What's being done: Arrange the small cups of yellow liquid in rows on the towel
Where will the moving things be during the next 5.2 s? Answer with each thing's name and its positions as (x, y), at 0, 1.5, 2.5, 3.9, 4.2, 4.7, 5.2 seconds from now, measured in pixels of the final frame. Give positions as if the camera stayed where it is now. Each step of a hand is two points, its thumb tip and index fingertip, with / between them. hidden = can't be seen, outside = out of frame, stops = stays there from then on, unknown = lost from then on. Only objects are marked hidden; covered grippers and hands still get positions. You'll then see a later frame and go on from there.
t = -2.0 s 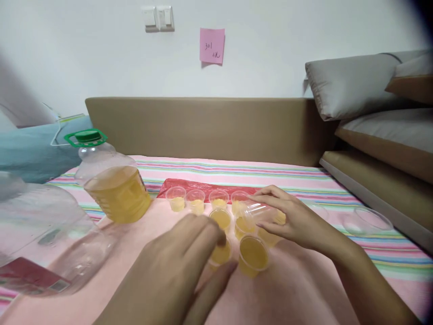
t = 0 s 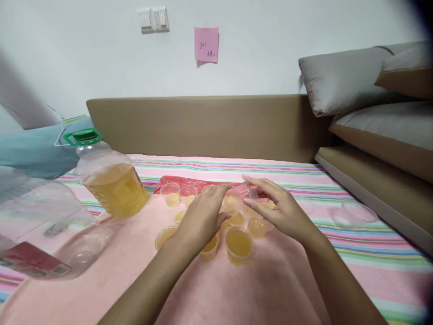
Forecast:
right hand: (245, 198)/(243, 175) (249, 199)/(248, 168) (250, 207)/(246, 172) (245, 205)/(245, 190) (246, 202)/(245, 180) (251, 194)/(244, 184) (257, 185)/(251, 186)

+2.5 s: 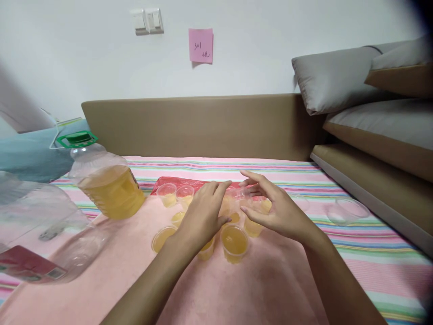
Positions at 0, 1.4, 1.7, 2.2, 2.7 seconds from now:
right hand: (244, 206)/(240, 171) (240, 204)/(239, 189) (240, 201)/(239, 179) (245, 193)/(238, 183) (250, 183)/(245, 184)

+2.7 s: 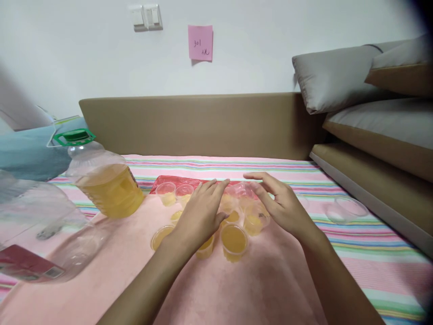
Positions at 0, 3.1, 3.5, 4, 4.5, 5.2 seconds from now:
right hand: (251, 182)/(245, 183) (275, 241)/(262, 214) (247, 200)/(244, 184) (246, 198)/(239, 182) (248, 195)/(257, 155) (248, 197)/(238, 179)

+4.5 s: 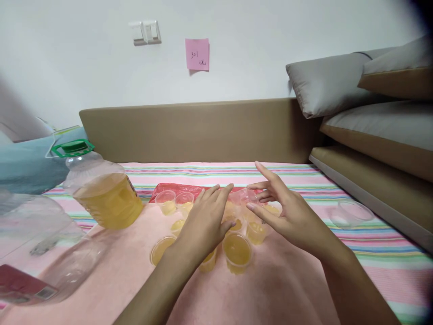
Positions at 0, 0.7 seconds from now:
right hand: (251, 203)/(257, 161) (250, 205)/(240, 187)

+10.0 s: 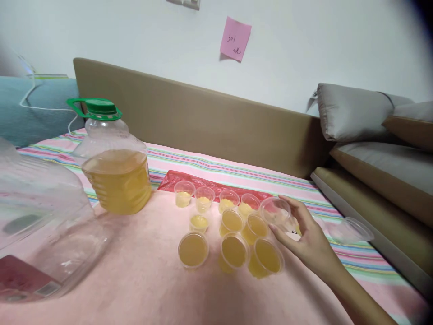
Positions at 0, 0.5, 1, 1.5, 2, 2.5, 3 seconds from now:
stack of clear plastic lids: (275, 212) (228, 207) hidden hidden hidden (201, 202) (210, 194)
right hand: (271, 224)/(278, 196) (229, 223)/(229, 193) (212, 226)/(197, 200) (208, 226)/(187, 206) (206, 221)/(185, 203) (215, 203)/(209, 186) (214, 200)/(212, 177)

